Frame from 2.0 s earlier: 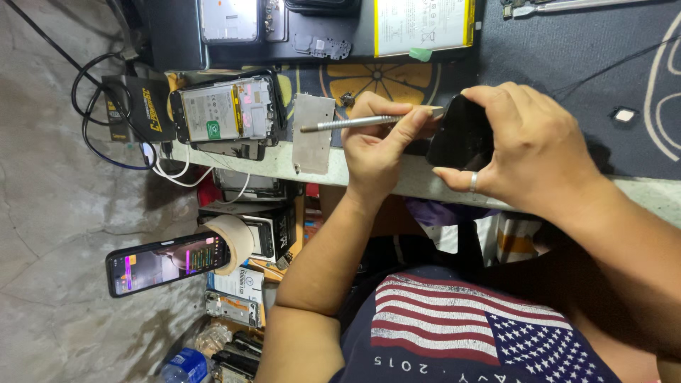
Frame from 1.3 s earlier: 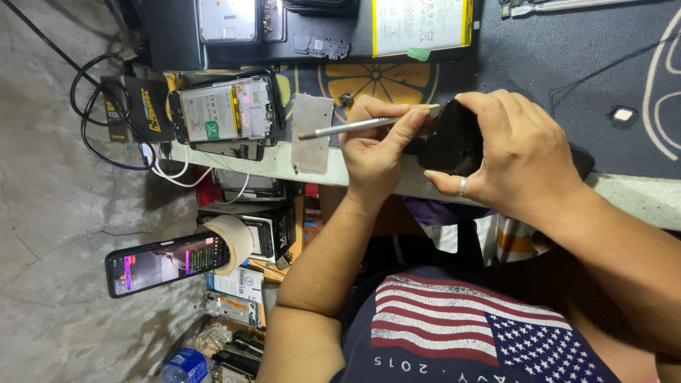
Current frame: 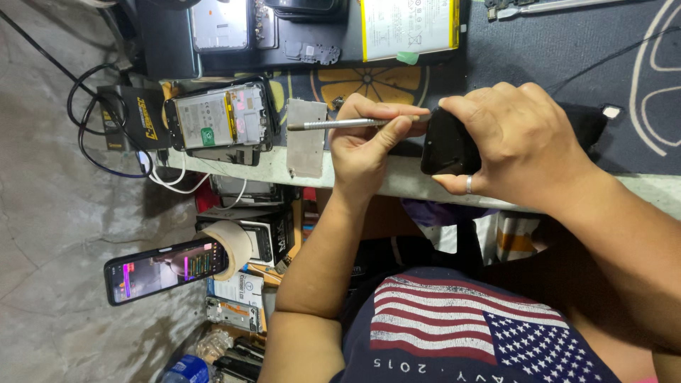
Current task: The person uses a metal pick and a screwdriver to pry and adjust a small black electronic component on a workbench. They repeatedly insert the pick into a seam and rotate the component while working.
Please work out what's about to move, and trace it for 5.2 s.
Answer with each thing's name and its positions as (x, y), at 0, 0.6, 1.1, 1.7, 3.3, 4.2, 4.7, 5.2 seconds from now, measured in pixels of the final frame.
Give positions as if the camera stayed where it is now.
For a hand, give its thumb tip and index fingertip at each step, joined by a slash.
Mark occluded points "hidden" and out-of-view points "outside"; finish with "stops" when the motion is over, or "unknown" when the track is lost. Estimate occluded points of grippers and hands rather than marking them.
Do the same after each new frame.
black smartphone: (479, 138) (477, 142) (509, 133) (507, 130) (562, 123) (561, 122) (557, 125) (570, 131)
metal craft knife with ribbed handle: (360, 123) (361, 120) (362, 115) (372, 99) (372, 99) (370, 102) (370, 102) (379, 107)
double-ended metal pry tool: (569, 5) (569, 5) (569, 5) (569, 5) (569, 5) (569, 5) outside outside
left hand: (403, 120)/(391, 114) (403, 118)/(392, 114) (407, 116)/(391, 108) (411, 103)/(389, 86) (418, 104)/(391, 93) (418, 105)/(393, 92) (418, 108)/(392, 95) (428, 115)/(406, 100)
right hand: (442, 176)/(449, 100) (443, 178)/(448, 103) (449, 178)/(455, 96) (479, 148)/(497, 93) unknown

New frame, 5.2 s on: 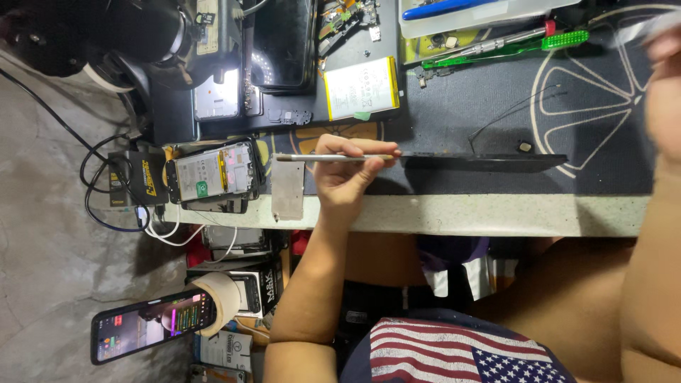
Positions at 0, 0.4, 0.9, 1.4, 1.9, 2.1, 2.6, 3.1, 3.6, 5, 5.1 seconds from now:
black smartphone: (482, 162) (487, 164) (489, 163) (491, 164) (480, 169) (483, 166) (492, 164) (495, 164) (491, 164) (499, 167) (500, 168)
metal craft knife with ribbed handle: (336, 157) (346, 164) (348, 169) (354, 171) (352, 177) (353, 171) (355, 168) (354, 167) (348, 170) (355, 176) (354, 162)
double-ended metal pry tool: (654, 26) (518, 99) (530, 101) (541, 121) (513, 143) (508, 145) (499, 155) (486, 185) (485, 175) (494, 180) (494, 180)
left hand: (376, 160)/(356, 151) (386, 167)/(365, 157) (388, 167)/(367, 160) (395, 171)/(375, 162) (389, 176)/(374, 166) (390, 172)/(375, 166) (392, 170)/(375, 162) (391, 169)/(374, 164) (383, 169)/(368, 165) (400, 175)/(381, 165) (399, 168)/(380, 157)
right hand: (658, 25)/(648, 26) (510, 109)/(505, 104) (475, 128)/(483, 107) (492, 143)/(505, 129) (471, 152)/(488, 139) (465, 155)/(483, 145) (460, 162)/(471, 151) (439, 185)/(450, 174) (441, 181)/(456, 163) (446, 186)/(458, 166) (444, 186)/(458, 166)

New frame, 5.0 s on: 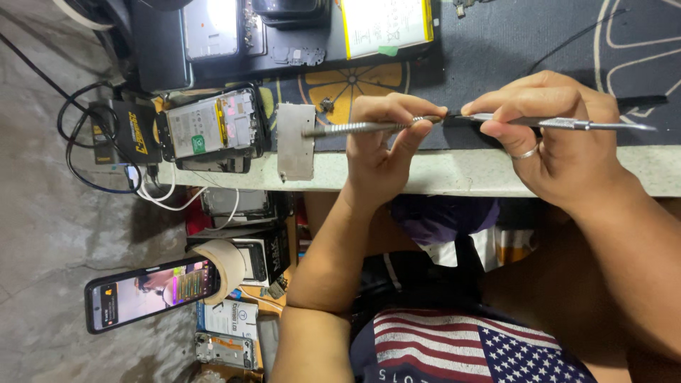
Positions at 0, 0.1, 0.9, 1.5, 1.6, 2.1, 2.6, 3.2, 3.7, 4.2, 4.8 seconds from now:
black smartphone: (553, 111) (554, 111) (550, 110) (555, 109) (559, 111) (567, 111) (569, 113) (566, 114) stops
metal craft knife with ribbed handle: (372, 127) (371, 111) (372, 99) (376, 155) (391, 158) (408, 151) (411, 129) (405, 94) (415, 138) (416, 80) (418, 122)
double-ended metal pry tool: (551, 123) (551, 123) (561, 126) (570, 126) (570, 130) (565, 132) (566, 132) (569, 130) (572, 133) (576, 133) (570, 143)
left hand: (425, 125)/(403, 114) (425, 118)/(403, 104) (419, 112)/(398, 98) (432, 143)/(408, 136) (445, 142)/(424, 141) (459, 137)/(436, 125) (467, 126)/(444, 115) (459, 114)/(437, 99) (464, 134)/(447, 122) (464, 115)/(441, 88) (468, 129)/(446, 110)
right hand: (486, 134)/(501, 110) (484, 134)/(502, 110) (495, 126)/(519, 107) (500, 123)/(524, 109) (499, 125)/(524, 109) (495, 126)/(516, 116) (495, 129)/(519, 116) (499, 126)/(521, 113) (501, 126)/(526, 113) (504, 126)/(528, 113) (496, 135)/(512, 130)

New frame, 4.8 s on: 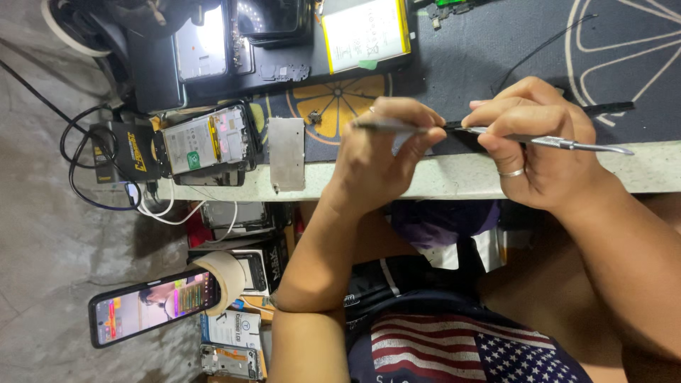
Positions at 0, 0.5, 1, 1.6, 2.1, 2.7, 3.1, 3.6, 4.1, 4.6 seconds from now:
black smartphone: (537, 117) (546, 106) (514, 104) (512, 104) (516, 108) (518, 109) (518, 110) (521, 102) (529, 105) (531, 103)
metal craft knife with ribbed handle: (398, 127) (388, 102) (367, 107) (370, 106) (369, 102) (369, 105) (369, 107) (371, 152) (415, 193) (434, 195)
double-ended metal pry tool: (543, 140) (577, 115) (592, 73) (563, 118) (553, 124) (547, 132) (547, 131) (551, 120) (556, 125) (557, 122)
left hand: (447, 132)/(424, 114) (439, 113)/(417, 97) (426, 115)/(401, 95) (421, 116)/(398, 98) (419, 115)/(397, 97) (420, 116)/(397, 98) (422, 118)/(398, 100) (415, 137)/(383, 135) (451, 146)/(425, 161) (449, 144)/(440, 165)
right hand: (473, 136)/(489, 130) (498, 120)/(513, 103) (546, 80)/(567, 67) (499, 112)/(527, 90) (491, 120)/(505, 107) (487, 133)/(499, 119) (480, 134)/(500, 105) (477, 126)/(513, 89) (477, 131)/(515, 98) (476, 128)/(518, 96)

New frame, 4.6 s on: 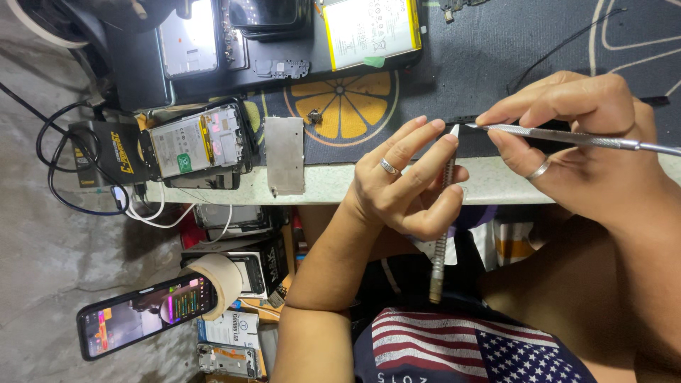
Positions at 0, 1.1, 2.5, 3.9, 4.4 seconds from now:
metal craft knife with ribbed handle: (445, 213) (388, 123) (426, 214) (386, 119) (383, 115)
double-ended metal pry tool: (581, 138) (584, 147) (584, 151) (600, 138) (590, 147)
left hand: (460, 158)/(452, 183) (445, 126)/(421, 110) (461, 166)/(434, 180) (446, 125)/(420, 112) (443, 126)/(419, 110)
right hand: (490, 140)/(540, 110) (491, 143)/(536, 117) (486, 141)/(529, 119) (510, 143)/(556, 111) (497, 147)/(541, 116)

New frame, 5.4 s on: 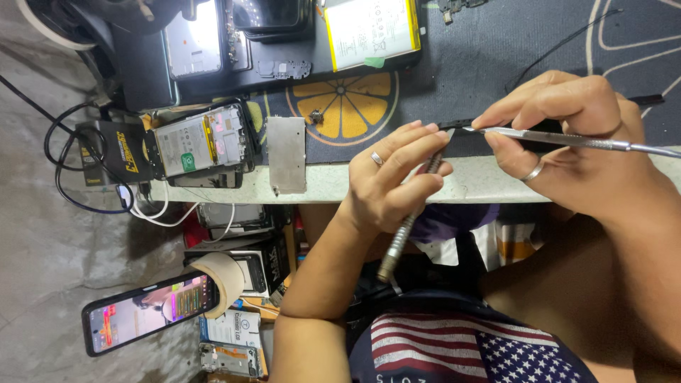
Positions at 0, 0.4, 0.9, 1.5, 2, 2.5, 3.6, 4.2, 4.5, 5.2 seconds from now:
metal craft knife with ribbed handle: (415, 205) (433, 213) (427, 192) (382, 119) (418, 205) (439, 214) (389, 143) (434, 207) (425, 194) (429, 202)
left hand: (454, 163)/(433, 166) (463, 163)/(443, 179) (453, 155)/(451, 149) (439, 130)/(417, 117) (458, 162)/(432, 169) (463, 160)/(449, 184) (445, 135)/(423, 130) (464, 159)/(448, 172) (461, 158)/(446, 155) (456, 155)/(439, 167)
right hand: (487, 140)/(531, 111) (487, 140)/(530, 112) (490, 137)/(532, 109) (488, 145)/(527, 116) (485, 138)/(529, 109) (486, 137)/(532, 107) (490, 135)/(533, 109) (486, 132)/(533, 104) (490, 134)/(536, 106) (488, 126)/(537, 96)

